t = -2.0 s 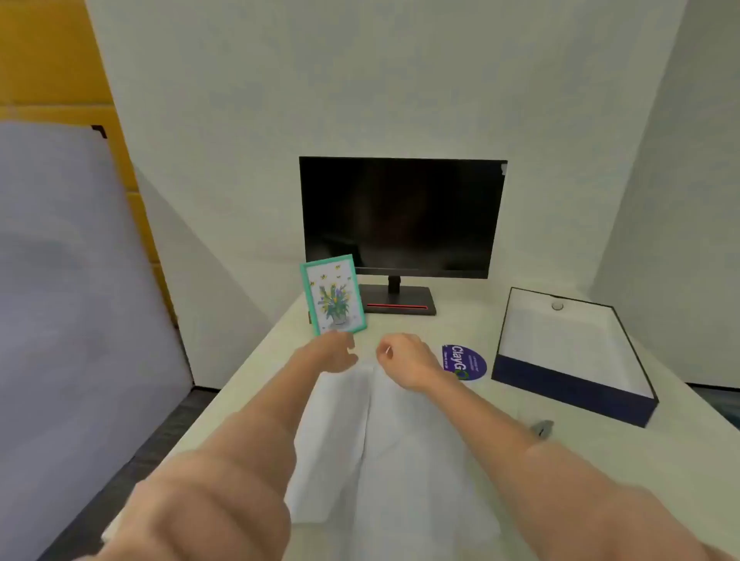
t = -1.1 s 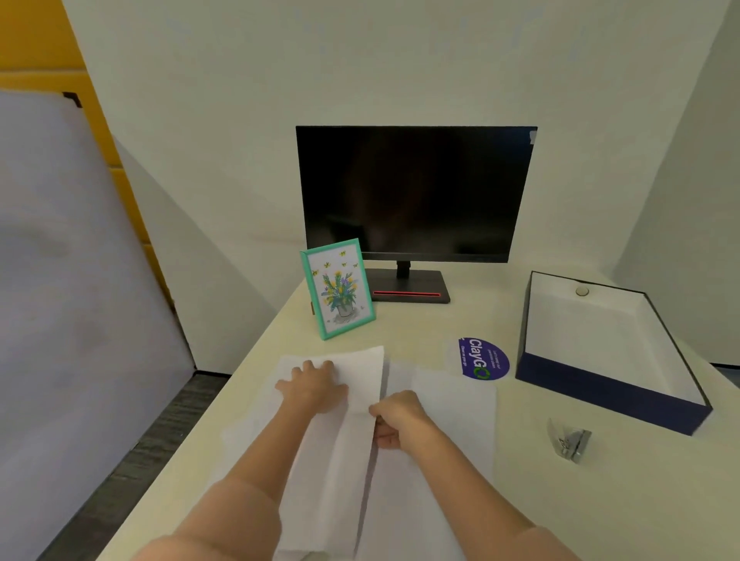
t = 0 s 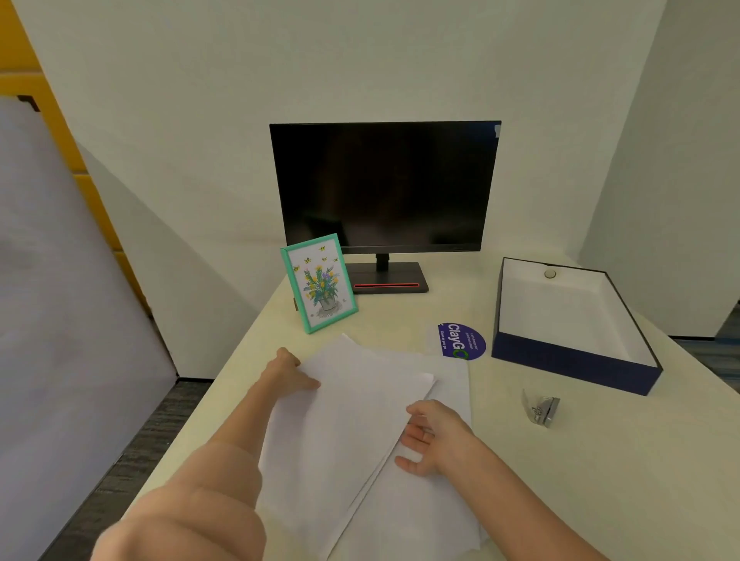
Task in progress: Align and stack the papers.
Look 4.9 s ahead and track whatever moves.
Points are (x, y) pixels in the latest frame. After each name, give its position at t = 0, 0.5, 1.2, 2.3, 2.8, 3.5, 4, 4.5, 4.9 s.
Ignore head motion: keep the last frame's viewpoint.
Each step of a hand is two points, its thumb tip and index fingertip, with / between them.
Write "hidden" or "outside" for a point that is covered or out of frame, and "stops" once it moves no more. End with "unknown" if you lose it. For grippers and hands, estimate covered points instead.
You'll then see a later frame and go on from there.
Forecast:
stack of white papers: (350, 442) (376, 424) (399, 445) (399, 439) (402, 454) (401, 462) (394, 425) (394, 349) (395, 306)
left hand: (317, 382)/(291, 364) (329, 364)/(331, 361) (351, 371)/(337, 369) (343, 362)/(342, 364) (311, 371)/(308, 381) (337, 389)/(330, 394) (330, 361)/(304, 359) (341, 291)/(327, 281) (337, 258)/(293, 213)
right hand: (398, 415)/(400, 422) (436, 402)/(441, 394) (459, 392)/(478, 392) (453, 384)/(449, 380) (428, 382)/(431, 374) (419, 406)/(429, 392) (424, 372)/(434, 366) (433, 306)/(424, 292) (450, 257)/(474, 218)

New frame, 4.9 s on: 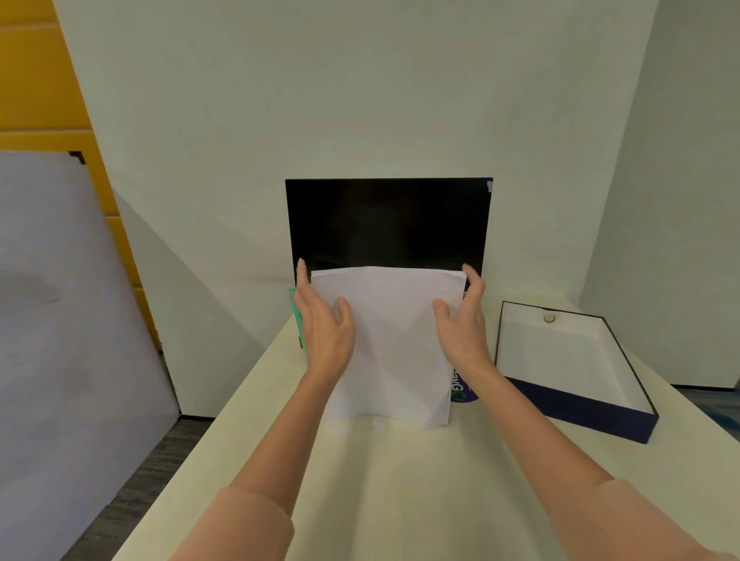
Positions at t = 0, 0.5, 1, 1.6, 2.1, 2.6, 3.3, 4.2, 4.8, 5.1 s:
stack of white papers: (388, 345) (388, 343) (384, 365) (378, 364) (374, 359) (383, 390) (387, 395) (392, 374) (389, 376) (394, 370)
left hand: (339, 300)/(302, 259) (331, 294)/(335, 265) (327, 300)/(333, 268) (323, 296)/(329, 261) (315, 290)/(306, 262) (300, 308)/(303, 299) (338, 313)/(332, 310) (306, 335)/(320, 311) (300, 326)/(298, 316) (313, 309)/(285, 280)
right hand: (442, 300)/(464, 266) (443, 286)/(428, 256) (438, 296)/(421, 264) (433, 299)/(416, 267) (435, 301)/(417, 267) (418, 361)/(415, 353) (450, 348)/(453, 359) (475, 342)/(457, 314) (485, 340)/(467, 318) (469, 320)/(461, 286)

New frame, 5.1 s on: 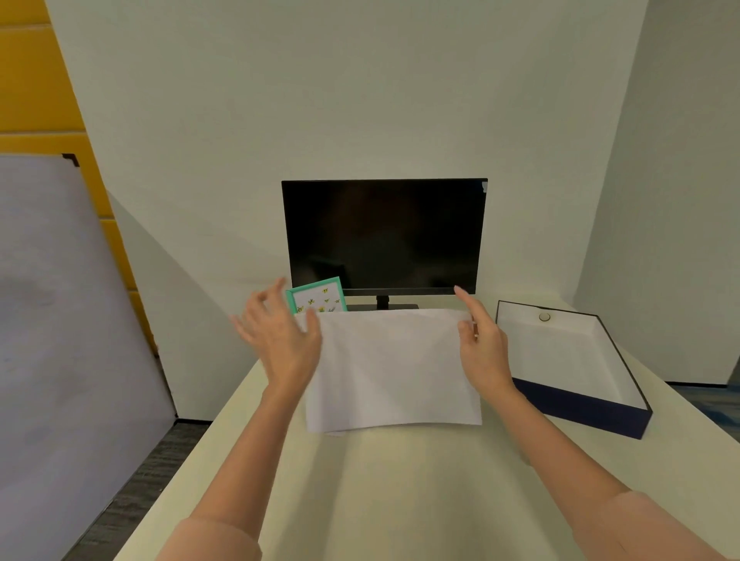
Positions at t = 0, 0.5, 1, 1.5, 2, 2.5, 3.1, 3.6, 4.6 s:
stack of white papers: (392, 369) (369, 331) (384, 359) (381, 367) (378, 366) (389, 349) (409, 512) (403, 509) (403, 507)
left hand: (311, 309)/(283, 280) (373, 276)/(371, 276) (344, 311)/(342, 305) (320, 304)/(322, 260) (317, 294)/(317, 273) (314, 261)/(324, 239) (340, 425)/(354, 409) (341, 427)/(356, 408) (351, 416)/(337, 402)
right hand: (466, 318)/(458, 285) (432, 284)/(425, 260) (447, 292)/(438, 247) (445, 297)/(429, 269) (443, 297)/(427, 271) (457, 264)/(436, 234) (454, 432)/(436, 408) (428, 439)/(415, 407) (390, 416)/(382, 411)

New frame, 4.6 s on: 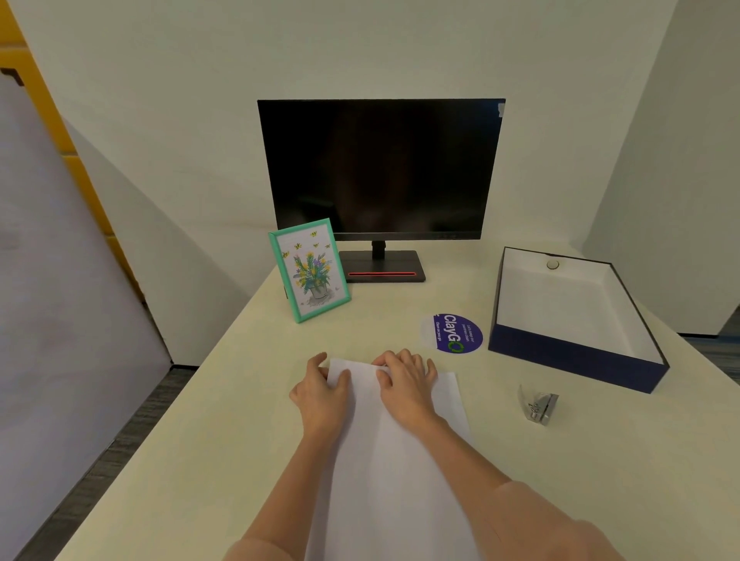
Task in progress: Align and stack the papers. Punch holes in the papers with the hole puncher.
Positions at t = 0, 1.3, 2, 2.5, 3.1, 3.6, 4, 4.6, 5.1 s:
small clear and metal hole puncher: (539, 406) (539, 406) (468, 368) (419, 342) (366, 343) (369, 354) (356, 361) (350, 361) (350, 360)
left hand: (342, 370)/(327, 354) (334, 375)/(333, 372) (334, 375)/(336, 380) (334, 375)/(335, 379) (334, 374)/(335, 378) (336, 373)/(335, 378) (334, 373)/(334, 377) (335, 374)/(333, 375) (336, 374)/(331, 368)
right hand: (384, 369)/(376, 364) (384, 369)/(377, 365) (516, 402)/(531, 376) (411, 317)/(413, 333) (362, 339)/(359, 331) (365, 353)/(359, 343) (354, 353)/(352, 350) (346, 352)/(344, 349) (344, 346)/(343, 355)

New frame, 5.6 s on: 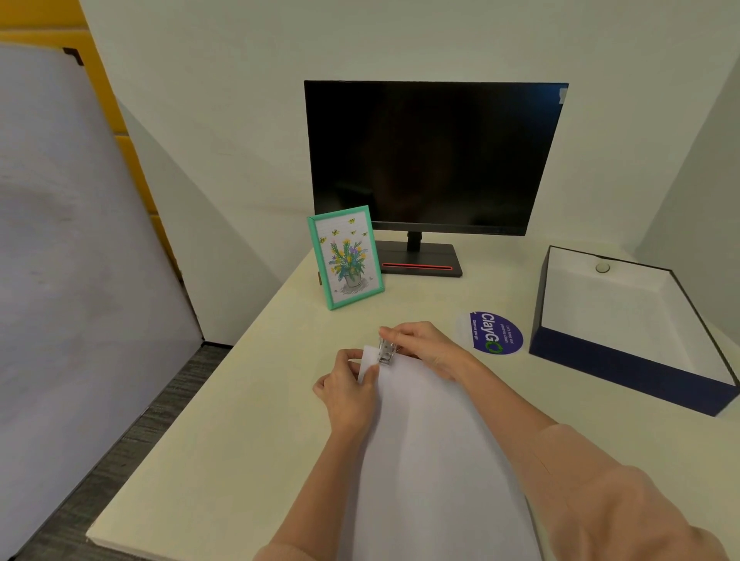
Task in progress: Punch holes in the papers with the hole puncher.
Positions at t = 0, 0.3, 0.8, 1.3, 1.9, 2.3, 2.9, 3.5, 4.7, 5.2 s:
small clear and metal hole puncher: (387, 350) (387, 350) (386, 354) (384, 355) (384, 353) (389, 352) (428, 356) (427, 356) (427, 361) (425, 362)
right hand: (378, 329)/(378, 343) (378, 329)/(378, 343) (377, 332)/(383, 341) (376, 340)/(378, 338) (376, 338)/(378, 337) (380, 337)/(379, 338) (417, 335)/(416, 345) (416, 334)/(416, 345) (416, 338)/(422, 346) (414, 348)/(417, 346)

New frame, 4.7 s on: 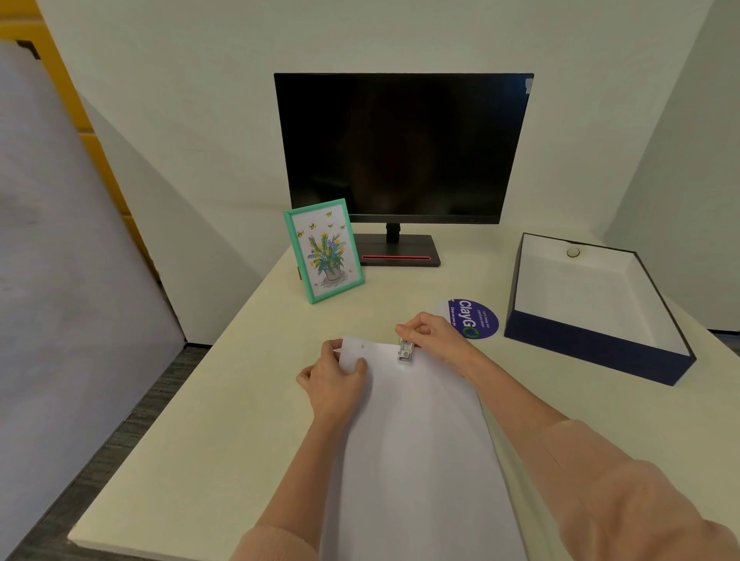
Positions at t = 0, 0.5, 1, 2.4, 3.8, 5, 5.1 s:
small clear and metal hole puncher: (406, 348) (405, 350) (405, 347) (445, 346) stops
right hand: (395, 327)/(401, 335) (392, 336)/(396, 334) (393, 330)/(397, 335) (434, 329)/(434, 333) stops

